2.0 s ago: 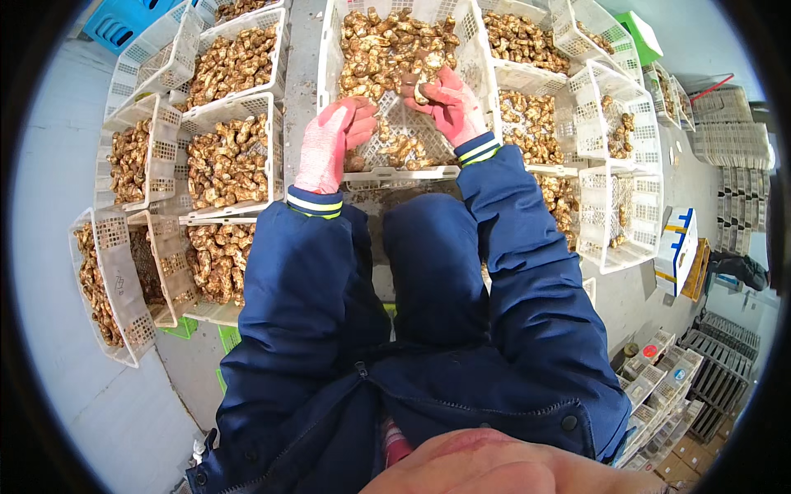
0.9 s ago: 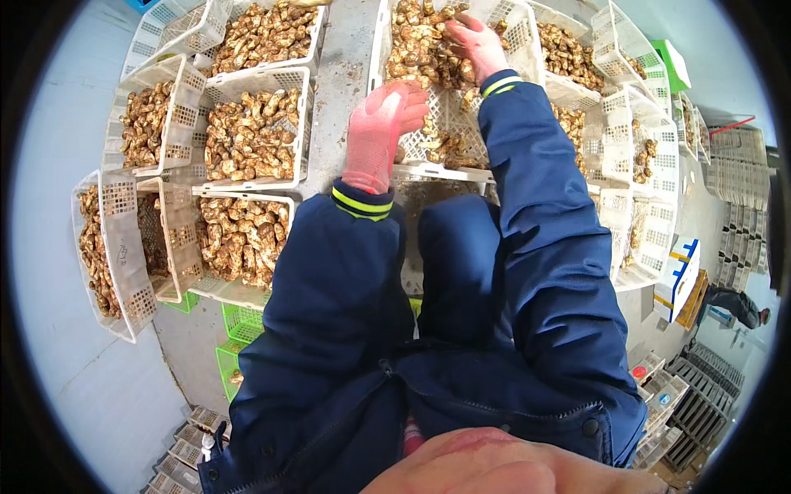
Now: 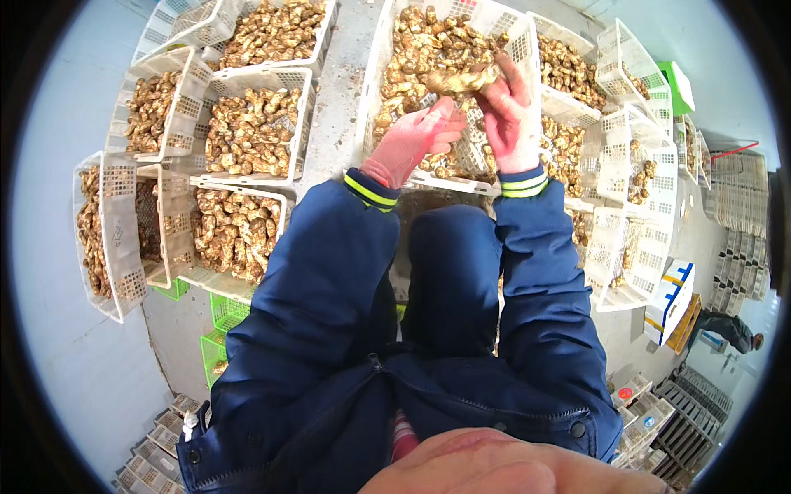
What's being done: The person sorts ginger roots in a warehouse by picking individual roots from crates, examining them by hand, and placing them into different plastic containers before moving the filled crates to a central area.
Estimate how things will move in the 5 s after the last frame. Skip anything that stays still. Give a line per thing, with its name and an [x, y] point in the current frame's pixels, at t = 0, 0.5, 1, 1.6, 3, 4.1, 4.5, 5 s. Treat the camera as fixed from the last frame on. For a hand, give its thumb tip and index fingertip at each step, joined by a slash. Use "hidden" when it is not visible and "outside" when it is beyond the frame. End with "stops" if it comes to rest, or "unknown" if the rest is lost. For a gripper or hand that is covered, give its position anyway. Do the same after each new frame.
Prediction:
long thick ginger root: [461, 80] [402, 99] [434, 99] [486, 101] hidden hidden hidden hidden
short whitish ginger root with brown tip: hidden hidden hidden hidden [512, 135] [466, 126] [446, 129] hidden
left hand: [444, 104]/[459, 113] [402, 97]/[418, 89] [400, 95]/[411, 87] [453, 96]/[462, 94] [313, 84]/[343, 62] [445, 123]/[450, 130] [439, 124]/[445, 124] [427, 109]/[433, 104]
right hand: [491, 94]/[493, 61] [466, 118]/[466, 91] [447, 104]/[449, 91] [496, 125]/[490, 121] [534, 120]/[527, 107] [490, 126]/[483, 110] [459, 139]/[453, 107] [566, 209]/[575, 192]

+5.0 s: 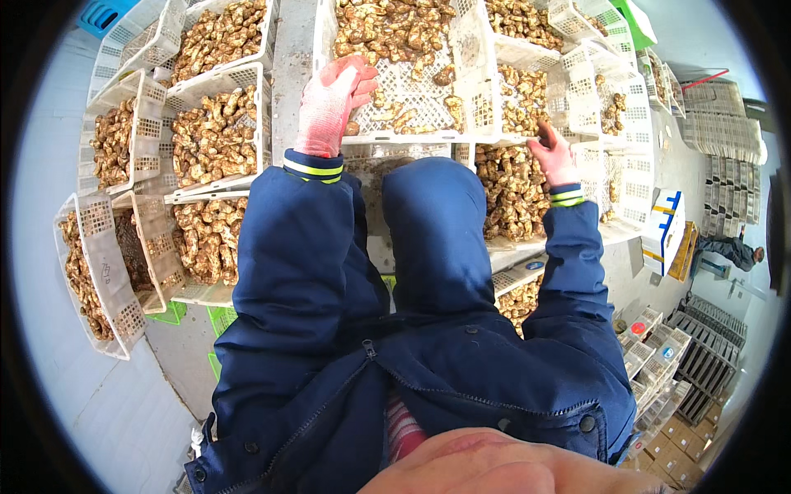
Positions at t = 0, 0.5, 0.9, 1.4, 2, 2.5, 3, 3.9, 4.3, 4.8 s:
stubby cream ginger root with brown tip: hidden [364, 97] [391, 59] [384, 60] [381, 71] [379, 70] [377, 66] [376, 60] [415, 54] hidden
left hand: [353, 64]/[360, 60] [315, 57]/[327, 51] [311, 59]/[324, 52] [305, 63]/[319, 59] [363, 68]/[382, 90] [351, 63]/[354, 57] [336, 58]/[344, 51] [325, 47]/[347, 47] [311, 55]/[329, 52] [263, 60]/[293, 50]
right hand: [525, 139]/[530, 120] [372, 99]/[380, 84] [411, 62]/[398, 41] [389, 78]/[380, 34] [395, 71]/[385, 34] [379, 89]/[383, 60] [379, 77]/[375, 81] [391, 69]/[375, 41] [421, 70]/[421, 36] [423, 51]/[415, 43]

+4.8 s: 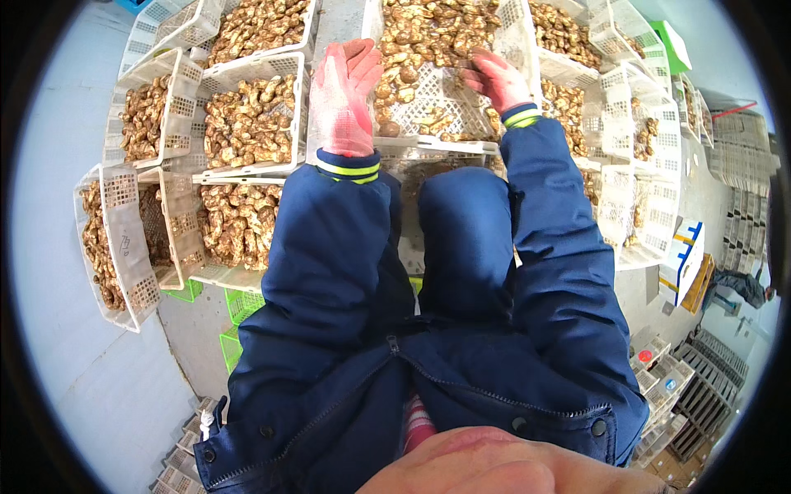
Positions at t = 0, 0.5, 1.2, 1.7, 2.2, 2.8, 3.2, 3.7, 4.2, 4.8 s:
large ginger root with round brown head: hidden [428, 67] [433, 95] [444, 82] [458, 73] [461, 54] [470, 50] [467, 47] [456, 86] [443, 93]
left hand: [335, 49]/[363, 43] [377, 50]/[381, 46] [429, 74]/[448, 84] [451, 97]/[455, 102] [447, 74]/[471, 87] [425, 71]/[441, 71] [428, 69]/[440, 68] [432, 69]/[448, 65] [446, 75]/[459, 77] [450, 87]/[468, 87]
right hand: [485, 65]/[477, 55] [447, 55]/[440, 45] [483, 49]/[451, 33] [476, 53]/[471, 39] [485, 52]/[467, 38] [466, 74]/[478, 23] [474, 64]/[477, 22] [484, 59]/[482, 28] [484, 55]/[467, 39] [484, 52]/[461, 43]

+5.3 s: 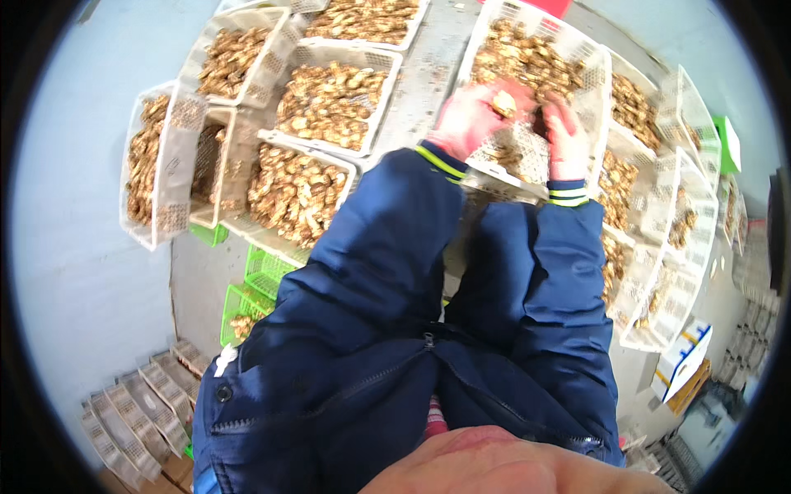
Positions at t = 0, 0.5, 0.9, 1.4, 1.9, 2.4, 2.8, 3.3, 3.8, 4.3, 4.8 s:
large ginger root with round brown head: [504, 103] [521, 98] [504, 75] [490, 79] [484, 75] [485, 77] [483, 77] [485, 79] [486, 77] [473, 71] [472, 71]
left hand: [500, 84]/[518, 84] [513, 91]/[525, 78] [514, 86]/[515, 72] [502, 87]/[504, 84] [496, 82]/[508, 85] [497, 84]/[508, 82] [502, 93]/[512, 86] [502, 96]/[509, 85] [508, 94]/[508, 85] [493, 84]/[498, 72] [504, 92]/[498, 65]
right hand: [551, 110]/[545, 95] [520, 119]/[514, 110] [542, 115]/[530, 109] [496, 115]/[492, 109] [521, 114]/[504, 114] [528, 115]/[514, 111] stops

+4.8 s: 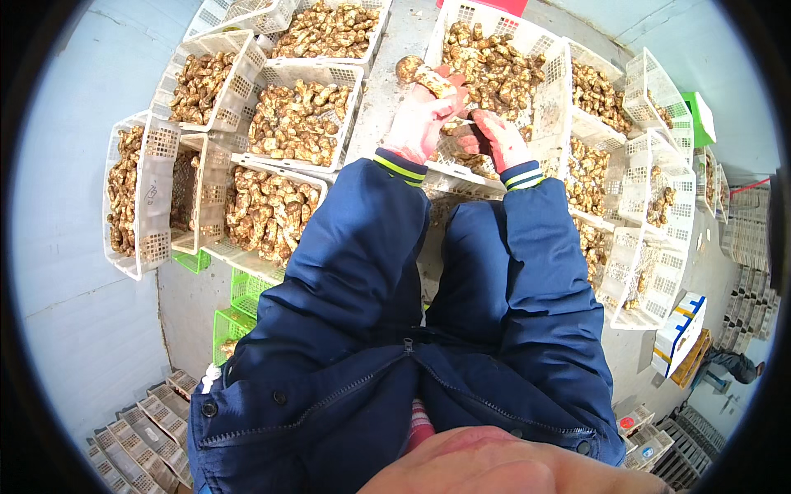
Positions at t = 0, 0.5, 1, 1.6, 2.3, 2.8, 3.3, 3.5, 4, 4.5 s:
large mottled brown ginger root: hidden hidden [509, 97] [485, 76] [471, 73] [491, 78] [492, 82] [493, 85] [487, 87] [445, 83]
left hand: [458, 95]/[451, 69] [356, 67]/[370, 58] [478, 116]/[489, 115] [470, 95]/[472, 93] [472, 110]/[455, 73] [456, 86]/[465, 100] [458, 93]/[462, 99] [456, 93]/[463, 99] [458, 95]/[463, 96] [447, 90]/[449, 93]
right hand: [482, 115]/[470, 114] [479, 114]/[461, 116] [509, 102]/[522, 93] [503, 94]/[504, 72] [468, 96]/[480, 68] [502, 90]/[497, 69] [511, 92]/[488, 74] [505, 90]/[488, 76] [506, 94]/[496, 77] [485, 100]/[494, 72]

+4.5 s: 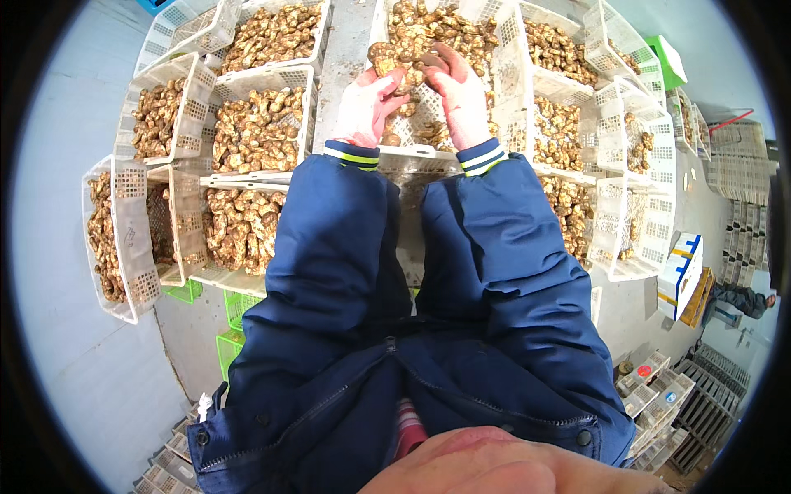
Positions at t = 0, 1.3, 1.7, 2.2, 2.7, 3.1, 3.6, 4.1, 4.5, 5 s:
large mottled brown ginger root: [389, 65] [444, 51] [463, 43] [459, 56] [463, 53] [446, 52] [453, 57] [426, 56] [434, 57] [251, 99]
left hand: [392, 73]/[396, 75] [426, 68]/[423, 43] [430, 60]/[448, 82] [426, 64]/[455, 79] [420, 60]/[455, 95] [414, 66]/[445, 81] [422, 66]/[446, 84] [405, 60]/[428, 95] [410, 59]/[446, 96] [268, 86]/[290, 69]
right hand: [433, 75]/[439, 45] [458, 62]/[454, 43] [475, 65]/[463, 48] [459, 69]/[457, 47] [456, 66]/[443, 43] [448, 69]/[437, 47] [448, 66]/[441, 49] [440, 70]/[432, 41] [456, 59]/[437, 50] [467, 66]/[456, 54]

